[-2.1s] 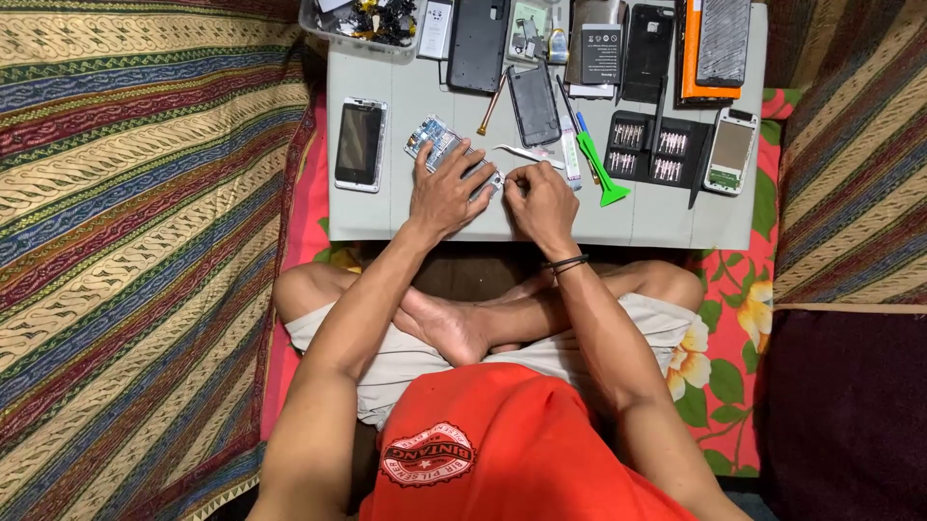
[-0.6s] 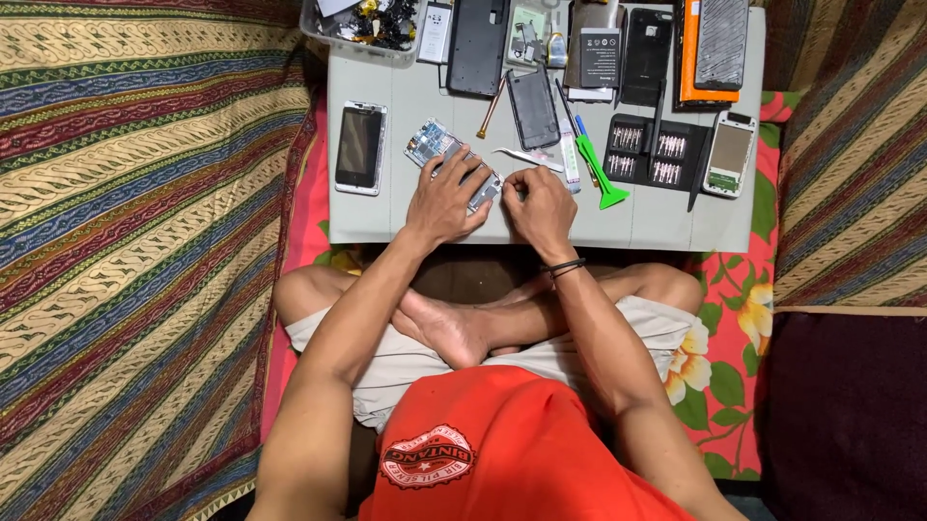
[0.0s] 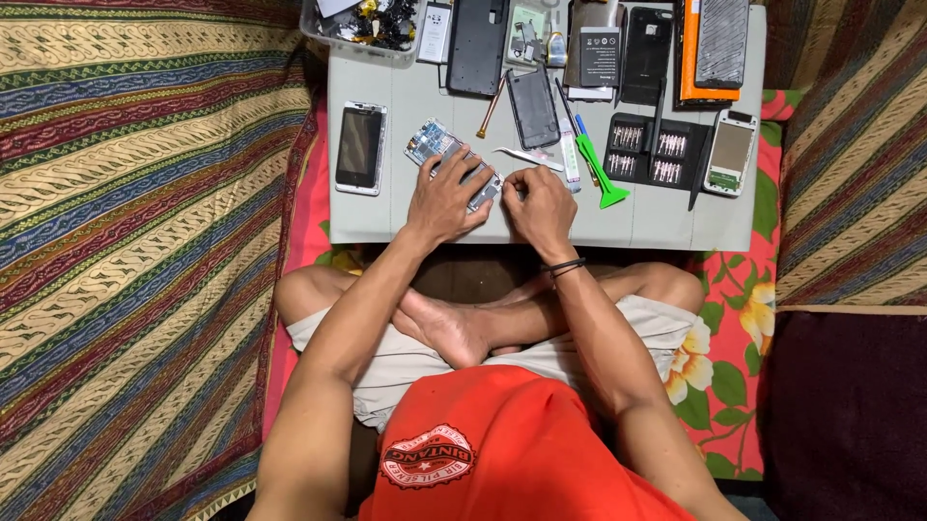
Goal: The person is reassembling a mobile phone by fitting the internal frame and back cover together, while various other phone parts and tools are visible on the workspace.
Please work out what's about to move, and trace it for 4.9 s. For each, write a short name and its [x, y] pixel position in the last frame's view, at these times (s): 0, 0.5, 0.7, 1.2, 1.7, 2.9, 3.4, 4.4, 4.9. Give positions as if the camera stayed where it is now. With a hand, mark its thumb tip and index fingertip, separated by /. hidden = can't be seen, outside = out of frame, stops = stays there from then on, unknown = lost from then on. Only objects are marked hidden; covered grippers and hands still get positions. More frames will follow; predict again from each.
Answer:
left hand: [491, 199]/[492, 168] [493, 198]/[495, 174] [492, 198]/[497, 174] [493, 197]/[496, 175] [491, 198]/[497, 174] [493, 179]/[491, 176] stops

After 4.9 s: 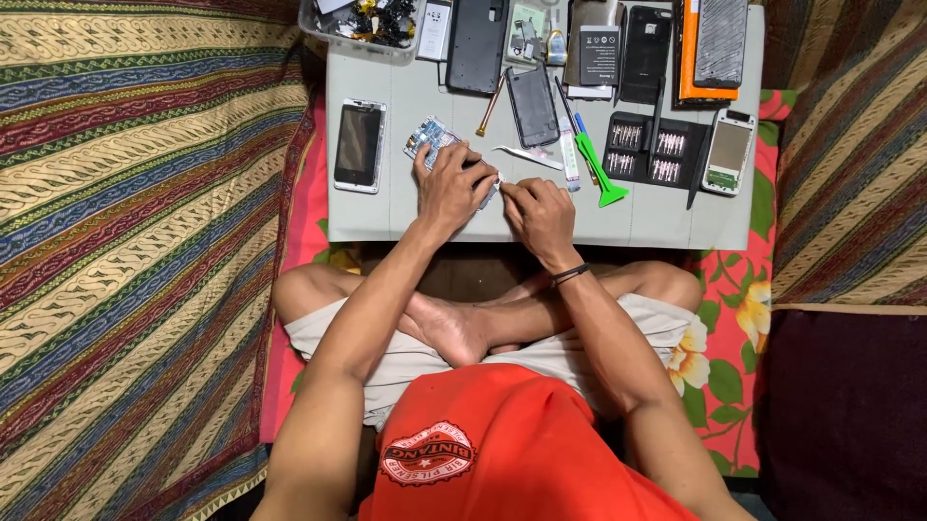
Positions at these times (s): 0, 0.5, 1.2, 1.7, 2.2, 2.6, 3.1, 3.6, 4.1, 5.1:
left hand: [493, 178]/[491, 175] [494, 178]/[492, 177] [492, 179]/[491, 176] [493, 193]/[496, 171] stops

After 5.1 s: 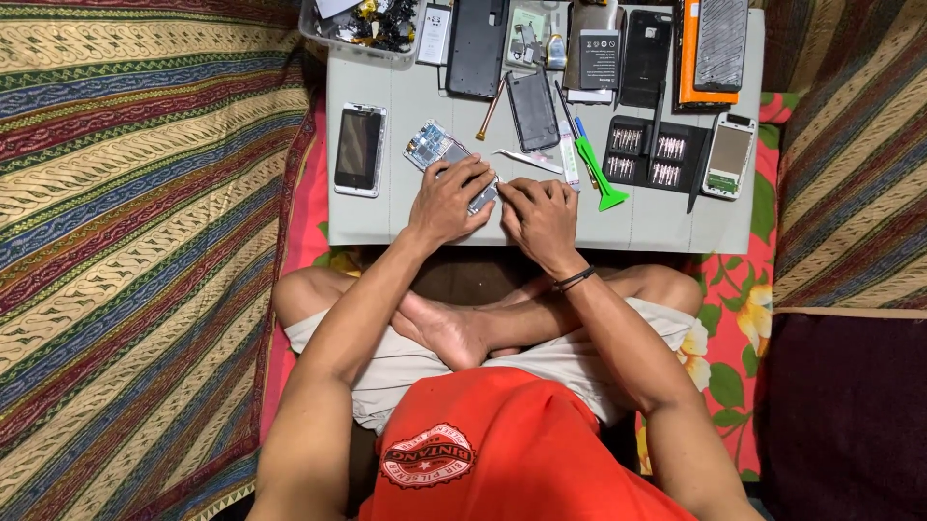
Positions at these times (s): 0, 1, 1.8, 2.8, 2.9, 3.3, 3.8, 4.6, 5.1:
left hand: [494, 202]/[494, 174] [496, 201]/[492, 170] [494, 195]/[490, 170] [493, 192]/[489, 168] [493, 193]/[489, 170] [490, 195]/[483, 158] stops

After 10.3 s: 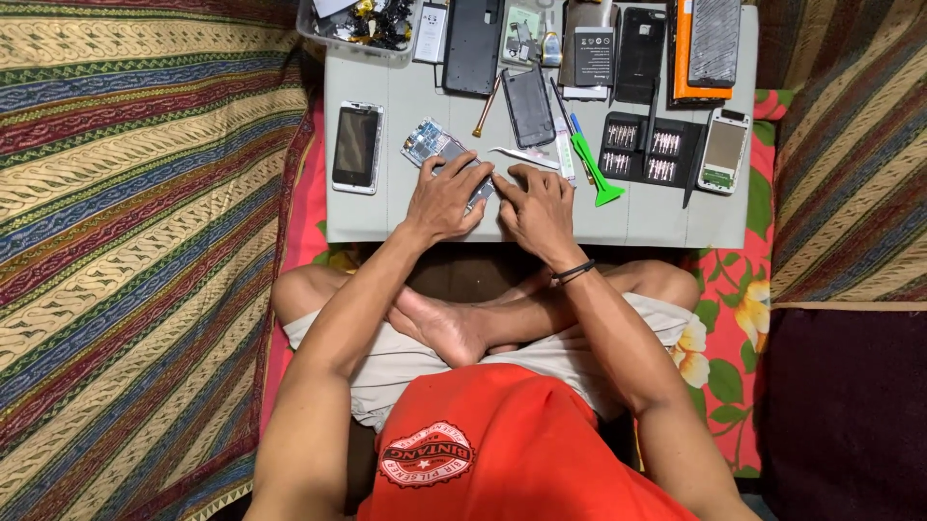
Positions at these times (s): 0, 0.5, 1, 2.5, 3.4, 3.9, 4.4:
left hand: [483, 199]/[494, 164] [486, 197]/[493, 171] [486, 195]/[493, 176] [486, 194]/[492, 178] [489, 196]/[495, 179] [488, 180]/[491, 177] [491, 179]/[493, 177]

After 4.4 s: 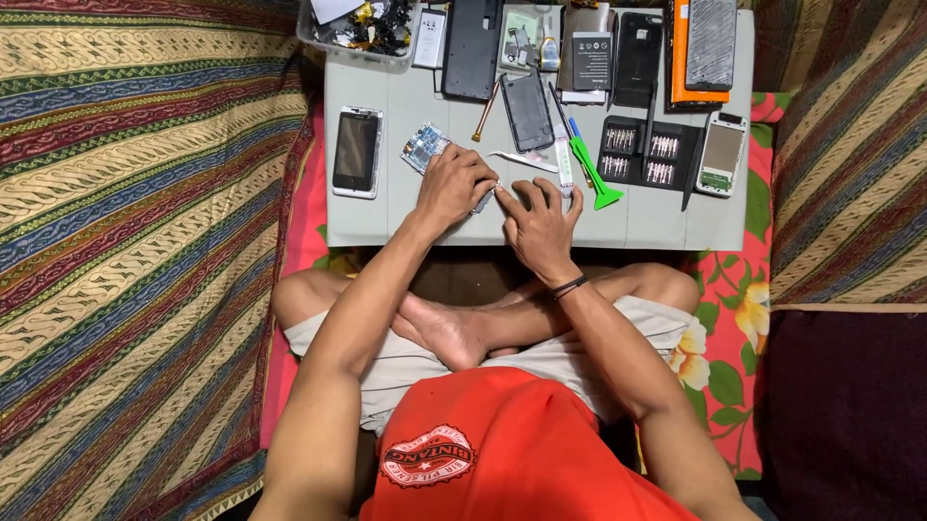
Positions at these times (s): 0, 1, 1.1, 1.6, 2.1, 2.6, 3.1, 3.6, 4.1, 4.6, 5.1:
left hand: [492, 183]/[494, 181] [494, 184]/[488, 184] [494, 184]/[489, 183] [493, 219]/[496, 182] [488, 211]/[495, 185] [486, 209]/[496, 185] [488, 214]/[496, 184] [485, 214]/[493, 172] [481, 212]/[488, 164] [464, 198]/[475, 184] [504, 332]/[512, 349]
right hand: [513, 212]/[495, 188] [514, 210]/[497, 189] [513, 210]/[497, 189] [511, 212]/[497, 191] [506, 207]/[493, 191] [502, 207]/[492, 190] [501, 209]/[492, 189] [495, 209]/[490, 187] [493, 217]/[490, 188] [478, 224]/[489, 189] [479, 223]/[492, 185]

